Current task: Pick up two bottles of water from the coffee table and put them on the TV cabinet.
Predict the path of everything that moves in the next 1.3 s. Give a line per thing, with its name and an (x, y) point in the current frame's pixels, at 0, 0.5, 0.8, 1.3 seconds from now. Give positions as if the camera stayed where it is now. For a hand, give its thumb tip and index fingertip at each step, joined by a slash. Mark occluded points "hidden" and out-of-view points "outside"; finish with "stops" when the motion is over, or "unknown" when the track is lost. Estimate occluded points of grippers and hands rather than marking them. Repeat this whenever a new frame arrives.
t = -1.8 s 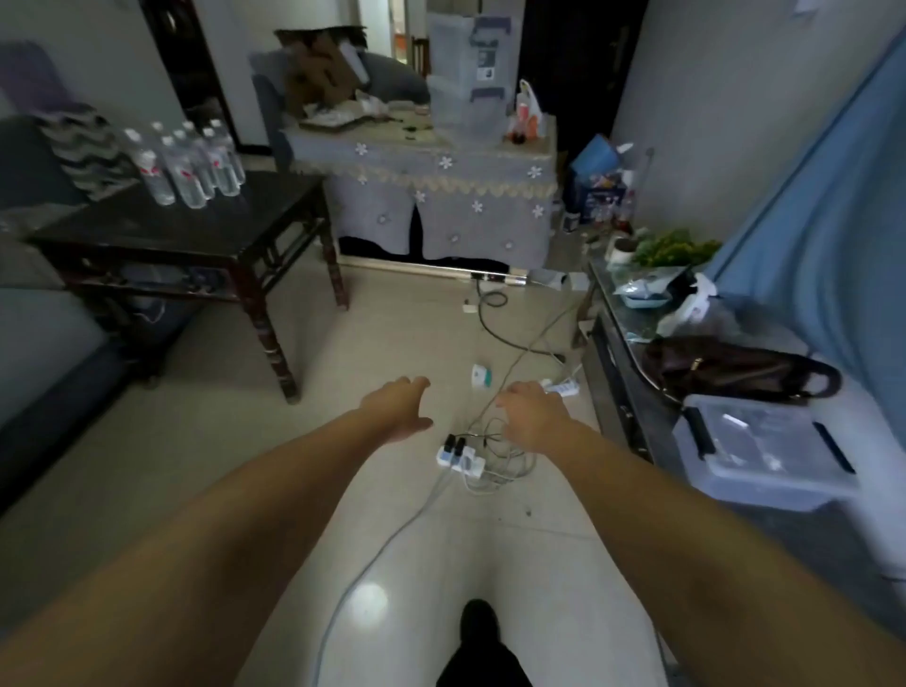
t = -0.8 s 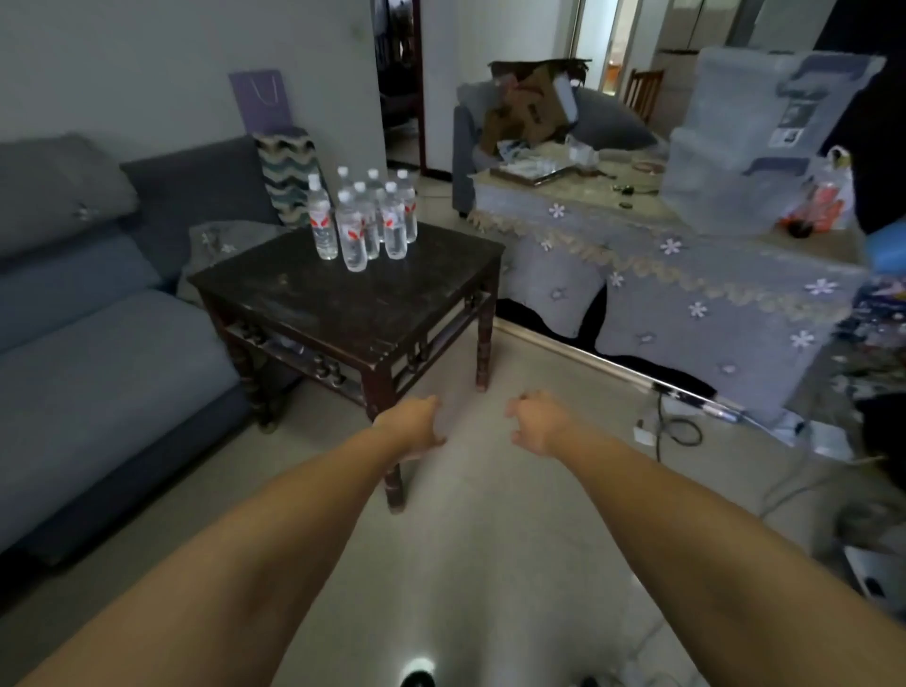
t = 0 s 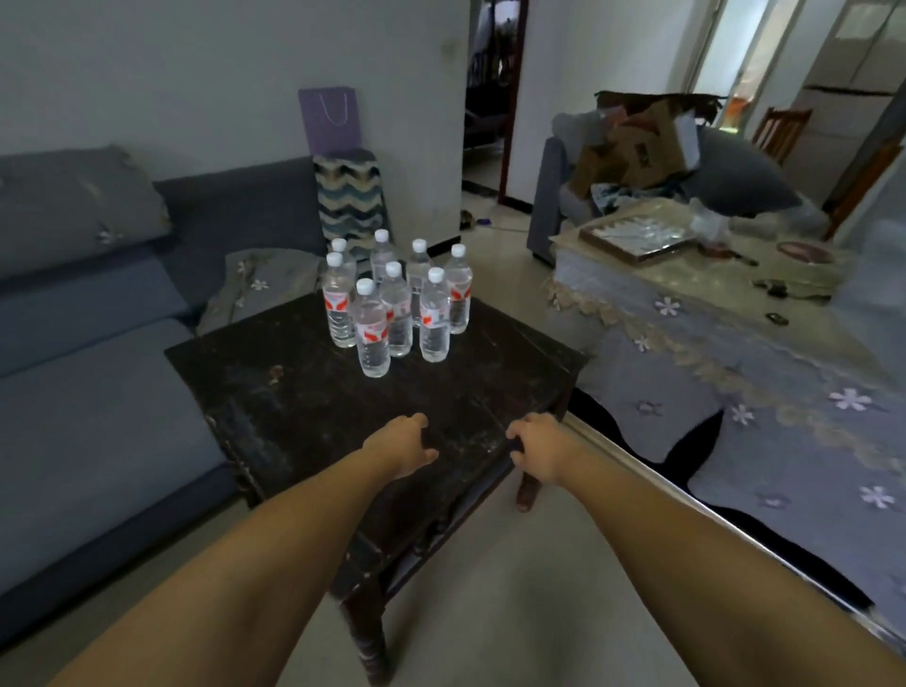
clear water bottle with red label: (371, 331) (371, 331) (370, 324) (410, 350)
clear water bottle with red label: (435, 317) (435, 317) (433, 309) (473, 345)
left hand: (435, 454)/(421, 424) (392, 363)/(363, 362) (389, 333)/(358, 326) (431, 357)/(407, 349)
right hand: (510, 454)/(508, 439) (454, 363)/(460, 345) (417, 318)/(444, 305) (462, 343)/(482, 338)

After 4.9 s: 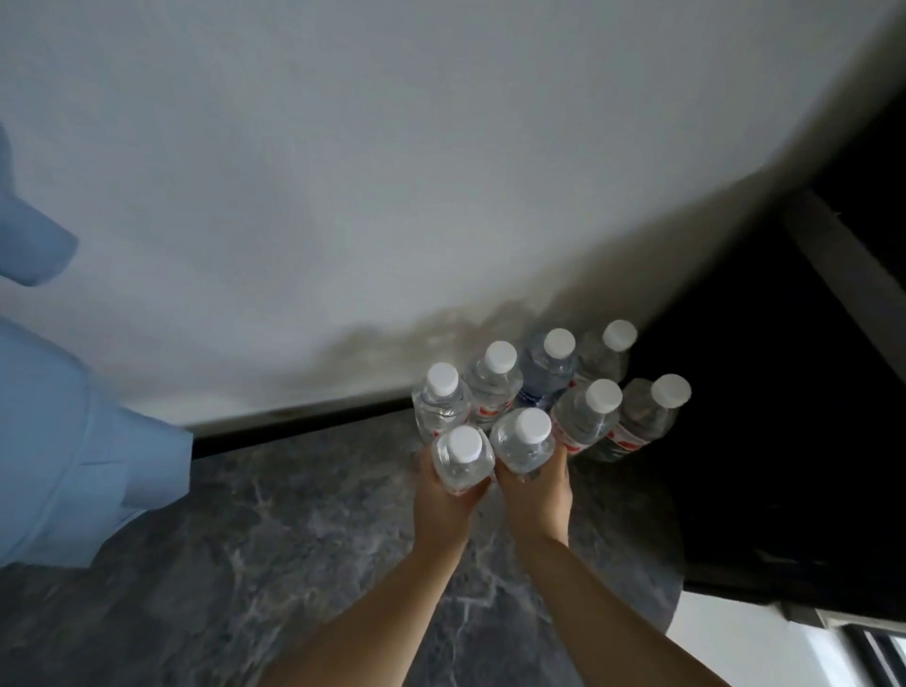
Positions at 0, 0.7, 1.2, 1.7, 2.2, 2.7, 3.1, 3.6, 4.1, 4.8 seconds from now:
left hand: (491, 476)/(460, 438) (480, 523)/(409, 459) outside unknown
right hand: (490, 452)/(537, 424) (515, 520)/(571, 462) outside unknown

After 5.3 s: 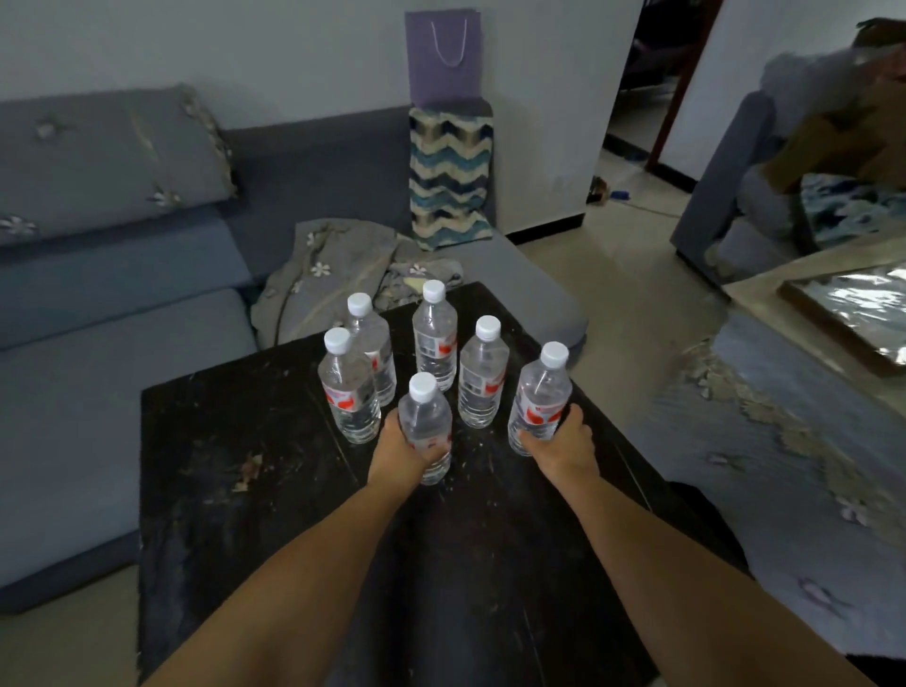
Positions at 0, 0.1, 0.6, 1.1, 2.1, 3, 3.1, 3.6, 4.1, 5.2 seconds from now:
clear water bottle with red label: (426, 429) (426, 425) (439, 431) (529, 485) hidden hidden hidden hidden hidden hidden
clear water bottle with red label: (539, 401) (538, 399) (544, 410) (639, 527) hidden hidden hidden hidden hidden hidden
left hand: (448, 450)/(414, 414) (454, 447)/(419, 410) (465, 444)/(428, 418) (557, 501)/(515, 460) unknown
right hand: (517, 433)/(571, 407) (508, 421)/(565, 393) (522, 418)/(553, 398) (607, 523)/(651, 503) unknown

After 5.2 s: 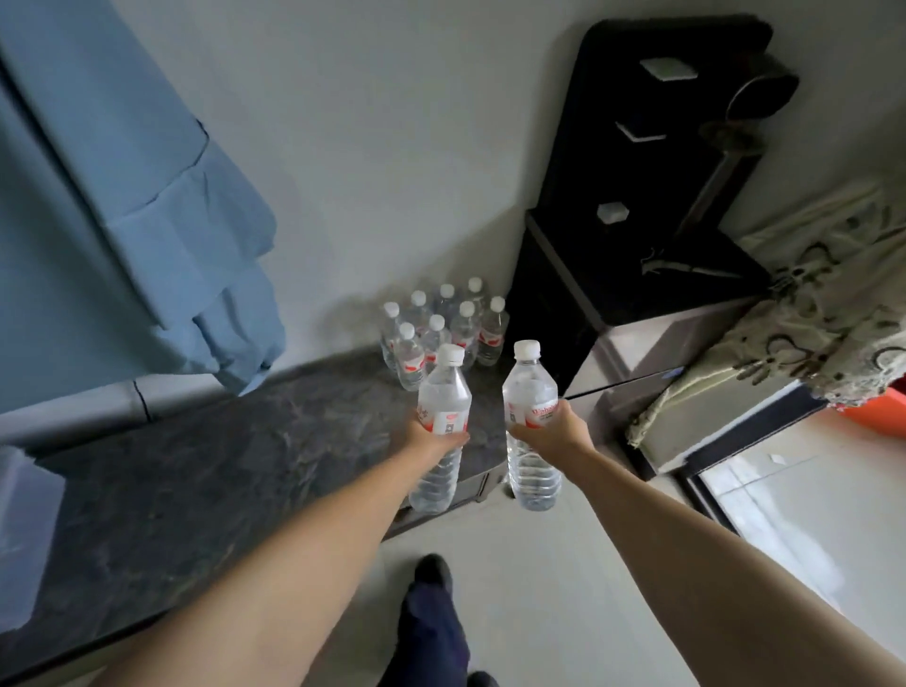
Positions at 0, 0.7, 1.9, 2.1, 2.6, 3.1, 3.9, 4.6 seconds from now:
clear water bottle with red label: (442, 429) (478, 347) (496, 324) (496, 324) hidden hidden hidden hidden
clear water bottle with red label: (531, 426) (515, 350) (524, 323) (524, 323) hidden hidden hidden hidden
left hand: (472, 431)/(438, 420) (492, 367)/(472, 356) (451, 366)/(428, 360) (376, 395)/(348, 386) outside unknown
right hand: (504, 423)/(536, 413) (501, 357)/(517, 356) (471, 358)/(474, 349) (412, 370)/(401, 355) outside unknown

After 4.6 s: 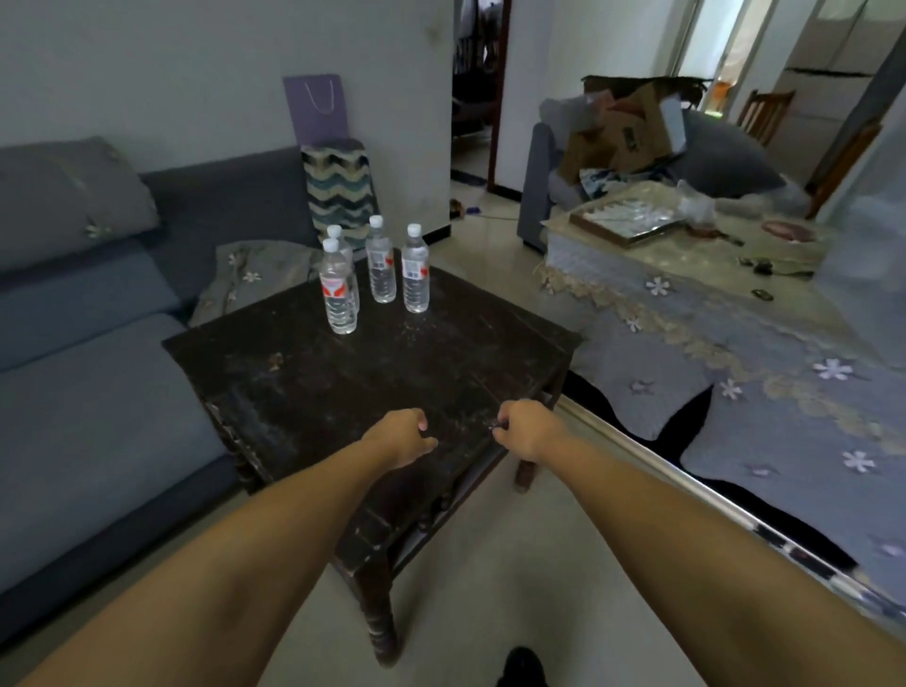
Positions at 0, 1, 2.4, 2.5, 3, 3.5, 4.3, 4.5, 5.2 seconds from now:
clear water bottle with red label: (338, 289) (336, 276) (526, 357) (572, 372) (822, 629) outside hidden hidden hidden
clear water bottle with red label: (415, 271) (413, 259) (601, 367) (656, 394) outside hidden hidden hidden hidden
left hand: (436, 435)/(422, 425) (360, 296)/(322, 300) (538, 371)/(517, 362) (581, 391)/(562, 378) (816, 670)/(805, 635) outside unknown
right hand: (492, 422)/(499, 420) (408, 285)/(435, 263) (574, 369)/(599, 359) (623, 392)/(656, 387) outside unknown

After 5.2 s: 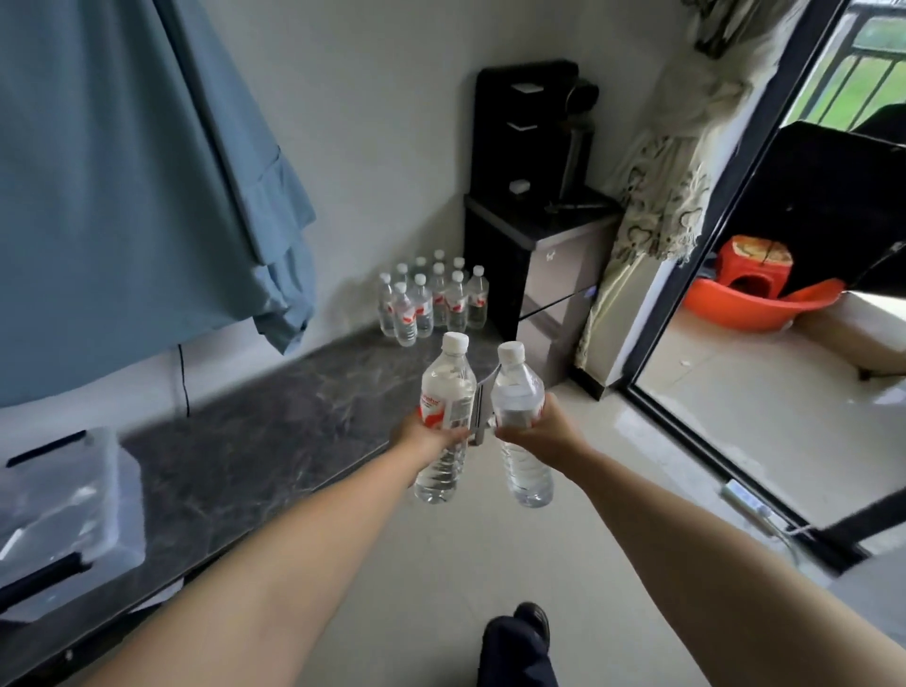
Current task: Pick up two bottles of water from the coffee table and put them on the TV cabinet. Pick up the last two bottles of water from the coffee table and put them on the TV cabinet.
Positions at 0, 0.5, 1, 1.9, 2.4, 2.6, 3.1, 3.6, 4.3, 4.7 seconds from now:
clear water bottle with red label: (444, 418) (476, 331) (442, 296) (422, 331) (420, 330) (421, 329) (421, 329) (421, 329) (421, 329) hidden
clear water bottle with red label: (521, 425) (539, 325) (488, 289) (446, 320) (444, 323) (442, 323) (442, 323) (442, 323) (442, 323) hidden
left hand: (472, 431)/(451, 416) (502, 327)/(472, 329) (460, 288)/(440, 296) (435, 325)/(417, 328) (433, 327)/(416, 325) (435, 311)/(411, 309) (433, 268)/(419, 260) (422, 235)/(412, 231) (420, 291)/(397, 294) (425, 499)/(386, 523)
right hand: (498, 436)/(512, 415) (524, 320)/(540, 308) (473, 283)/(488, 275) (434, 317)/(445, 308) (434, 319)/(447, 313) (438, 306)/(449, 302) (455, 261)/(461, 264) (456, 232)/(457, 232) (432, 273)/(421, 273) (410, 440)/(397, 433)

